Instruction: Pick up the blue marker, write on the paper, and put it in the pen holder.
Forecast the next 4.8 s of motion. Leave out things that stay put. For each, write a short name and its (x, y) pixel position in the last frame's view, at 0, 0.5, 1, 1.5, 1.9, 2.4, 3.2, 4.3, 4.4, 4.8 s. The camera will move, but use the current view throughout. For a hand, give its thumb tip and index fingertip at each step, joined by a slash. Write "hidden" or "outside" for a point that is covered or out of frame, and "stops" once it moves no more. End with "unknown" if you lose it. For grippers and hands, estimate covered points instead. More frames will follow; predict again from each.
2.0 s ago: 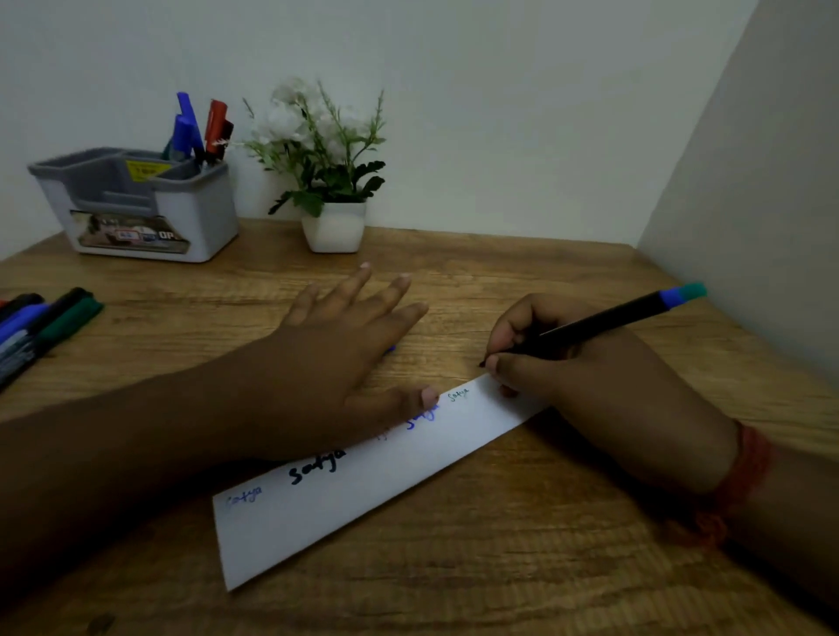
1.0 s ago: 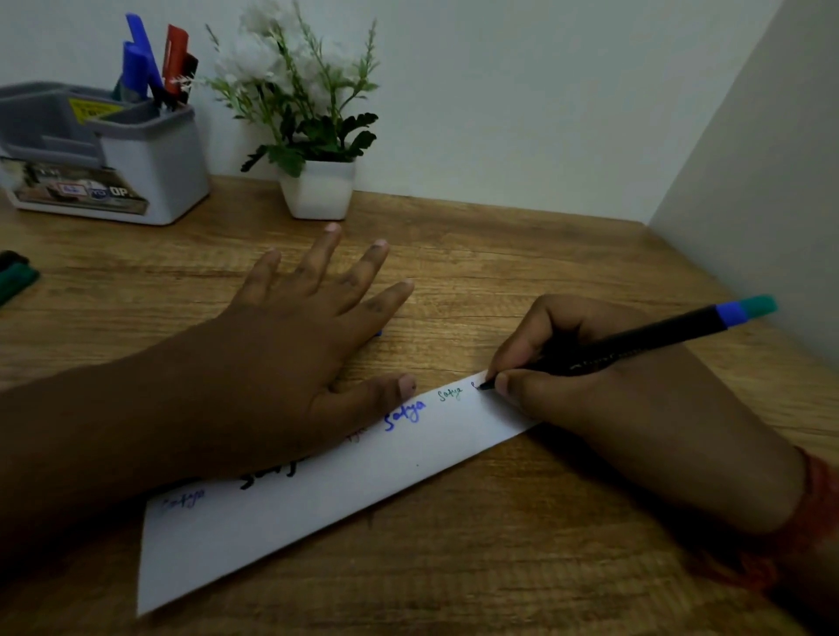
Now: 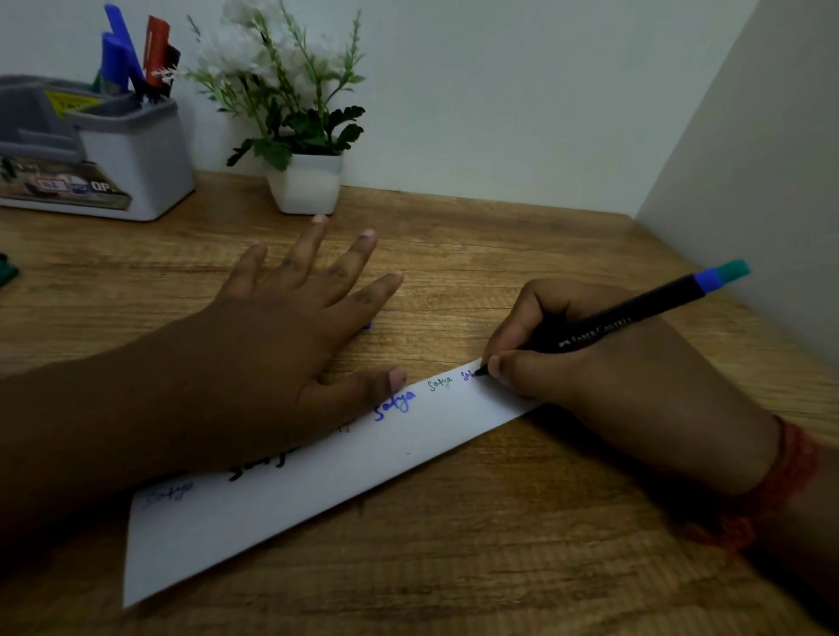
blue marker with black barrel: (613, 319) (614, 315) (612, 312) (664, 282) (628, 315) (580, 331) (560, 341) (558, 249) (511, 231) (292, 108)
blue marker cap: (367, 327) (367, 327) (367, 327) (367, 327) (334, 322) (367, 316) (397, 334) (438, 288) (433, 311) (307, 208)
left hand: (399, 372)/(408, 257) (401, 371)/(409, 257) (400, 373)/(409, 258) (389, 330)/(399, 219) (358, 319)/(373, 262) (370, 325)/(391, 303) (408, 341)/(422, 322) (379, 301)/(388, 192) (347, 280)/(350, 143) (192, 169)/(171, 24)
right hand: (488, 360)/(497, 364) (490, 352)/(500, 357) (493, 355)/(503, 356) (531, 302)/(535, 307) (514, 313)/(510, 297) (494, 340)/(481, 313) (471, 360)/(485, 331) (516, 271)/(486, 256) (482, 241)/(453, 257) (255, 146)/(270, 151)

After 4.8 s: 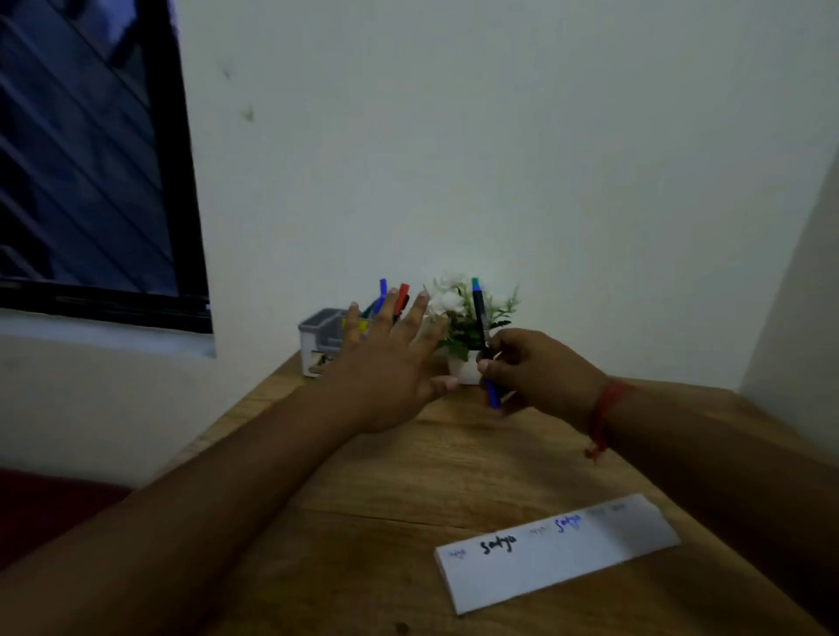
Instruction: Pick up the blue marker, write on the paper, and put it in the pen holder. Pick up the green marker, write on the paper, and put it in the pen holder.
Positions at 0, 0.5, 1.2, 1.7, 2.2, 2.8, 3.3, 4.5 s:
blue marker with black barrel: (484, 334) (377, 284) (359, 313) stops
blue marker cap: (492, 391) (429, 348) (366, 304) stops
green marker with black barrel: (299, 456) (299, 456) (299, 456) (308, 458) (389, 426) (598, 430) (613, 438) (662, 430)
green marker cap: (320, 424) (320, 424) (320, 424) hidden hidden hidden (544, 443) (520, 461)
left hand: (455, 377)/(446, 310) (322, 374)/(306, 319) (321, 404)/(341, 367) (312, 434)/(339, 437) (362, 423)/(376, 422) (552, 444)/(560, 432) (550, 459)/(555, 441) (535, 470)/(529, 453)
right hand: (478, 362)/(480, 363) (378, 277)/(385, 275) (396, 271)/(370, 251) (388, 337)/(374, 324) (473, 406)/(455, 390) (582, 433)/(571, 425) (579, 441)/(577, 442) (620, 421)/(617, 423)

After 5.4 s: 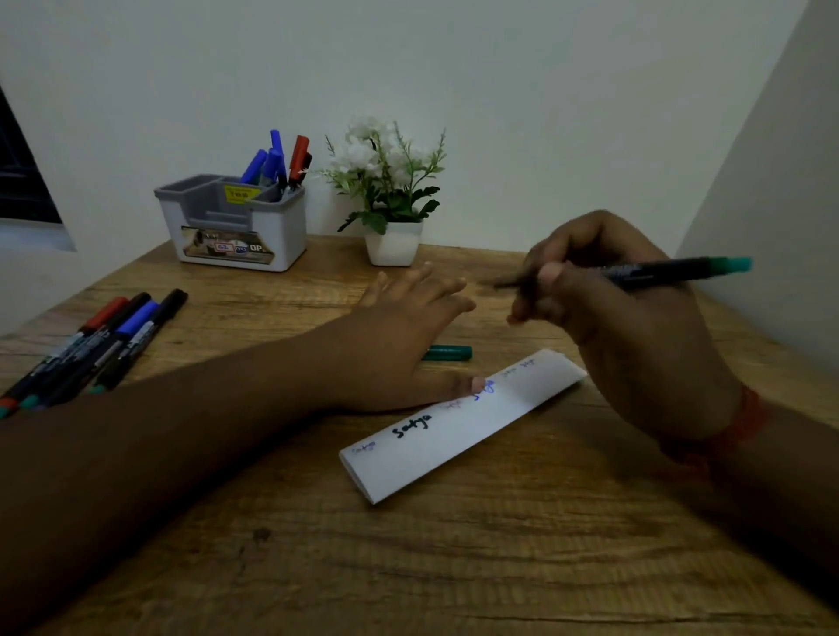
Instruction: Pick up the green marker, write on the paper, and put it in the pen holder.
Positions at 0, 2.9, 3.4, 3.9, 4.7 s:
green marker with black barrel: (619, 275) hidden hidden (510, 371) (622, 253)

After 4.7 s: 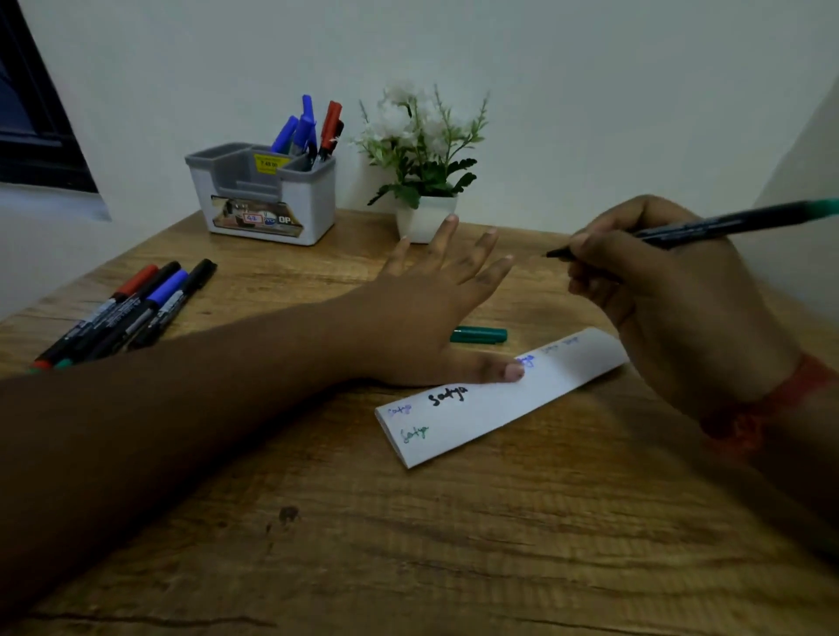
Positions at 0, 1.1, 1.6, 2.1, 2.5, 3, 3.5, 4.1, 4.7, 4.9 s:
green marker with black barrel: (695, 231) (638, 285) (618, 294) (584, 298) (585, 274) (522, 200) (275, 111) (250, 119) (266, 121) (265, 118)
green marker cap: (478, 336) (478, 313) (490, 313) (495, 308) (505, 297) (483, 258) hidden hidden hidden hidden
left hand: (516, 370)/(513, 253) (483, 318)/(497, 300) (493, 320)/(504, 301) (494, 315)/(504, 298) (508, 301)/(511, 290) (431, 214)/(416, 125) (214, 216)/(187, 138) (218, 221)/(192, 143) (212, 217)/(186, 146) (210, 216)/(185, 147)
right hand: (574, 243)/(586, 245) (560, 290)/(549, 290) (543, 306)/(548, 300) (553, 296)/(526, 294) (534, 283)/(533, 286) (502, 187)/(495, 206) (298, 135)/(305, 135) (288, 75)/(272, 72) (284, 90)/(271, 85) (285, 87)/(268, 87)

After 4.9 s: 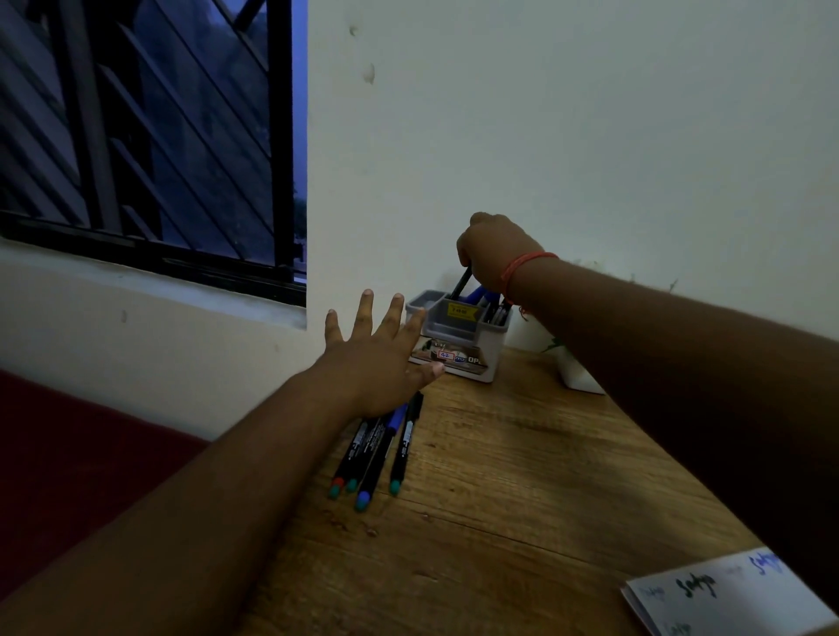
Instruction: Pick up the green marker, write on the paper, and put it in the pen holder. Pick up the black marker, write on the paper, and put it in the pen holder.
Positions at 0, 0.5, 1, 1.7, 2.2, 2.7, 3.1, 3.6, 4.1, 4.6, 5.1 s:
green marker with black barrel: (464, 278) (465, 296) stops
black marker with teal end: (405, 442) (405, 442) (408, 441) (606, 408) (820, 500) outside outside outside outside outside outside
black marker cap: (414, 408) (414, 408) (418, 406) (540, 402) (713, 481) (670, 463) (684, 514) (673, 506) stops
left hand: (440, 363)/(421, 305) (431, 375)/(432, 335) (412, 409)/(439, 419) (550, 412)/(568, 403) (710, 490)/(723, 484) (672, 468)/(676, 478) (694, 503)/(674, 466) (714, 540)/(678, 433) (718, 561)/(676, 447) stops
right hand: (490, 261)/(474, 258) (494, 262)/(464, 230) (540, 376)/(515, 349) (694, 496)/(673, 453) (758, 487)/(754, 487) outside (834, 467)/(799, 458) (769, 548)/(784, 542) (734, 625)/(756, 616) (732, 630)/(754, 623) (726, 616)/(755, 616)

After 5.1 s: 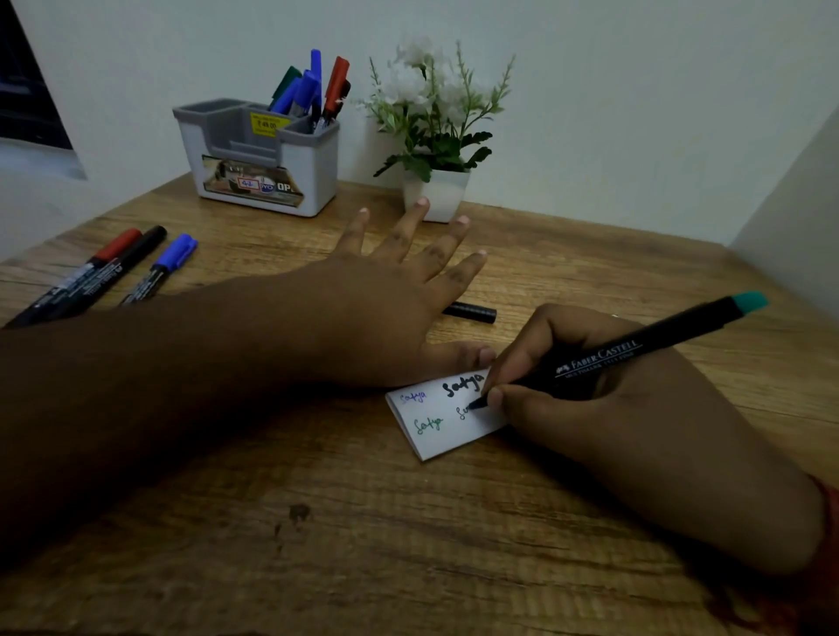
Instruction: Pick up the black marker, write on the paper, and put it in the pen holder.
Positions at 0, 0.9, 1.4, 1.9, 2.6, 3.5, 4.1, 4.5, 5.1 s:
black marker with teal end: (619, 351) (620, 343) (624, 335) (686, 298) (664, 292) (645, 299) (605, 298) (604, 284) (524, 199)
black marker cap: (469, 312) (469, 312) (469, 312) (469, 312) (469, 312) (498, 292) (517, 293) (524, 285) (496, 260)
left hand: (486, 350)/(486, 247) (490, 350)/(487, 248) (488, 353)/(487, 247) (494, 354)/(496, 237) (485, 313)/(497, 257) (488, 290)/(509, 289) (502, 292)/(513, 296) (502, 279)/(510, 288) (438, 200)/(433, 96)
right hand: (477, 399)/(500, 392) (494, 389)/(507, 390) (495, 380)/(510, 380) (548, 321)/(545, 327) (577, 280)/(565, 261) (564, 303)/(562, 285) (565, 301)/(557, 282) (556, 284)/(560, 282) (515, 190)/(499, 204)

